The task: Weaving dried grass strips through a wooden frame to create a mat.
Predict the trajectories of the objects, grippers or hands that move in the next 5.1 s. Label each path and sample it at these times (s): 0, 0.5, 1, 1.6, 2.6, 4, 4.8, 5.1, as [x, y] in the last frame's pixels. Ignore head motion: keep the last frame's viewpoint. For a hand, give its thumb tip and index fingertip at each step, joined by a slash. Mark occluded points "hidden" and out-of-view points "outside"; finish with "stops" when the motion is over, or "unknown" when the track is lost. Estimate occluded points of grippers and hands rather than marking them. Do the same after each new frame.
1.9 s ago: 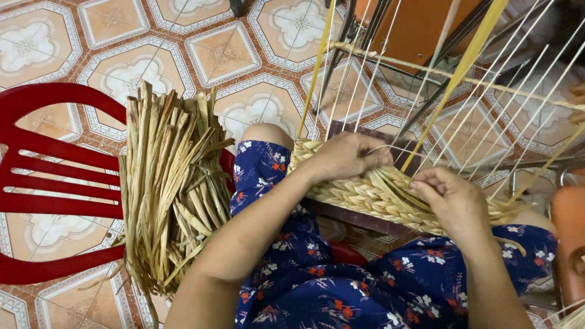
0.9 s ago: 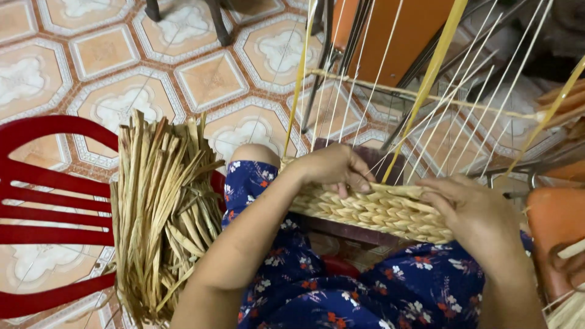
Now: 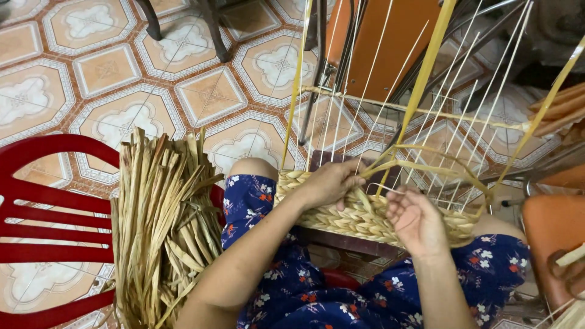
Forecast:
pair of dried grass strips: [425, 164] [390, 194] [371, 206] [395, 196] [388, 167] [451, 188] [450, 211] [457, 209]
left hand: [366, 180]/[366, 182] [376, 190]/[377, 187] [368, 186]/[365, 170] [381, 194]/[377, 186] [373, 185]/[372, 190] [385, 198]/[386, 190] [396, 192]/[391, 182] [386, 188]/[387, 185]
right hand: [411, 187]/[404, 186] [382, 204]/[392, 193] [377, 220]/[390, 206] [407, 197]/[411, 187] [392, 177]/[393, 163] [465, 214]/[464, 203] [459, 210]/[452, 209] [455, 219]/[443, 217]

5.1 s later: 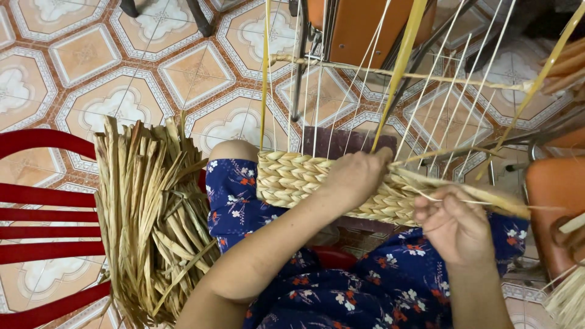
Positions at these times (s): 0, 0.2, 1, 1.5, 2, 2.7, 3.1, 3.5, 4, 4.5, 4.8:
pair of dried grass strips: [452, 187] [429, 178] [436, 192] [423, 169] [412, 195] [409, 190] [429, 193] [438, 208] [421, 200] [428, 200] [428, 200]
long dried grass strip: hidden hidden hidden hidden hidden hidden hidden hidden [145, 197] [177, 171] [366, 210]
left hand: [376, 168]/[378, 166] [377, 173]/[380, 172] [382, 167]/[383, 172] [388, 171]/[379, 174] [388, 171]/[384, 172] [392, 166]/[393, 169] [257, 160]/[261, 150] [150, 207]/[143, 208] [146, 212]/[136, 208] [176, 187]/[179, 177] [349, 217]/[353, 208]
right hand: [449, 199]/[436, 199] [439, 184]/[431, 172] [416, 213]/[425, 195] [405, 183]/[405, 174] [435, 163]/[428, 162] [420, 186]/[436, 191] [454, 207]/[464, 210] [452, 221]/[455, 226] [458, 216]/[461, 209] unknown

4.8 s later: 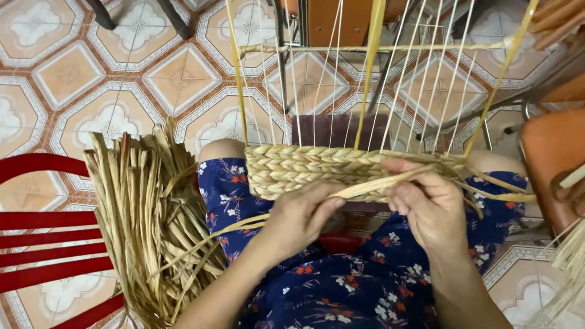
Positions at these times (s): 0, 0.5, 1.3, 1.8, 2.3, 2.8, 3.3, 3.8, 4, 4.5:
pair of dried grass strips: [466, 183] [440, 175] hidden hidden hidden hidden hidden hidden hidden hidden
long dried grass strip: [352, 191] [450, 168] [479, 185] [485, 188] [494, 178] [452, 174] [450, 181] [433, 198] [433, 200] [424, 178]
left hand: [336, 201]/[339, 191] [369, 161]/[369, 153] [382, 163]/[378, 161] [380, 150]/[374, 148] [395, 165]/[391, 165] [384, 146]/[377, 153] [384, 149]/[383, 151] [392, 153]/[396, 149] [398, 150]/[399, 149] [402, 157]/[403, 146]
right hand: [398, 190]/[390, 165] [582, 152]/[569, 158] [398, 159]/[395, 150] [398, 174]/[410, 160] [426, 167]/[422, 159] [500, 177]/[492, 166] [439, 124]/[436, 122] [429, 165]/[433, 146] [430, 164]/[438, 161] [423, 188]/[424, 177]

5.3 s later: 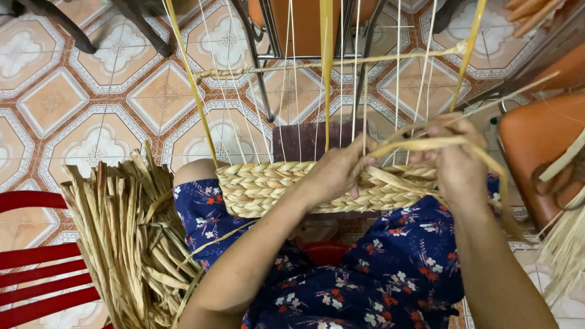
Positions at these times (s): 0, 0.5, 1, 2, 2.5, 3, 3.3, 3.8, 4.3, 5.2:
long dried grass strip: [434, 143] [451, 151] [437, 162] [472, 159] [450, 169] [429, 204] [431, 202] [411, 183] [448, 135] [436, 178]
left hand: [376, 157]/[376, 157] [384, 162]/[391, 158] [370, 154]/[368, 136] [389, 158]/[379, 166] [387, 165]/[383, 164] [388, 161]/[394, 149] [402, 161]/[404, 153] [394, 166]/[400, 137] [402, 158]/[396, 161] [420, 156]/[422, 149]
right hand: [428, 130]/[421, 132] [411, 169]/[419, 155] [412, 181]/[424, 175] [511, 151]/[563, 118] [401, 150]/[395, 147] [451, 162]/[438, 154] [426, 168]/[436, 162] [418, 189]/[419, 181] [429, 164]/[426, 153] [439, 171]/[443, 160]

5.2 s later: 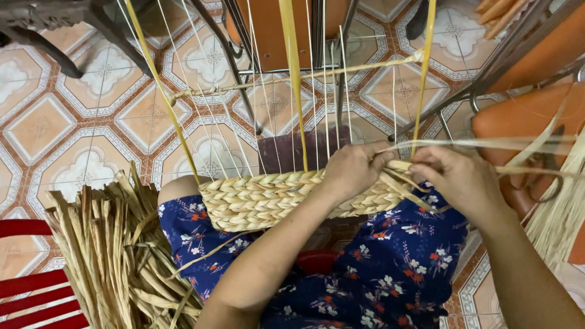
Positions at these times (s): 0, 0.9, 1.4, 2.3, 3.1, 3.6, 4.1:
long dried grass strip: [411, 178] [438, 159] [416, 184] [414, 184] [437, 147] [444, 104] [450, 113]
left hand: [393, 158]/[396, 151] [397, 162]/[387, 164] [390, 162]/[388, 158] [387, 151]/[383, 149] [408, 160]/[395, 164] [398, 149]/[392, 152] [399, 145]/[403, 143]
right hand: [413, 170]/[417, 160] [453, 158]/[451, 149] [424, 135]/[420, 130] [419, 167]/[424, 163] [431, 165]/[429, 155] [417, 141]/[420, 123] [440, 144]/[438, 137]

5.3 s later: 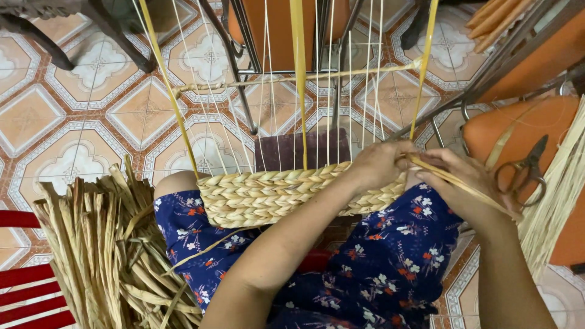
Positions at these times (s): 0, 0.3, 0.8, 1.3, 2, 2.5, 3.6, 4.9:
long dried grass strip: [452, 181] [444, 182] [438, 191] [441, 191] [439, 189] [423, 193] [414, 166] [350, 200]
left hand: [411, 166]/[415, 167] [405, 169]/[411, 167] [385, 166]/[400, 156] [394, 145]/[394, 144] [379, 184]/[381, 176] [393, 154]/[389, 147] [312, 180]/[304, 174] [289, 231]/[290, 221]
right hand: [421, 172]/[425, 158] [418, 165]/[412, 163] [403, 156]/[412, 152] [408, 168]/[402, 147] [410, 161]/[406, 147] [405, 149]/[398, 145] [397, 150]/[399, 147] [371, 195]/[360, 190]

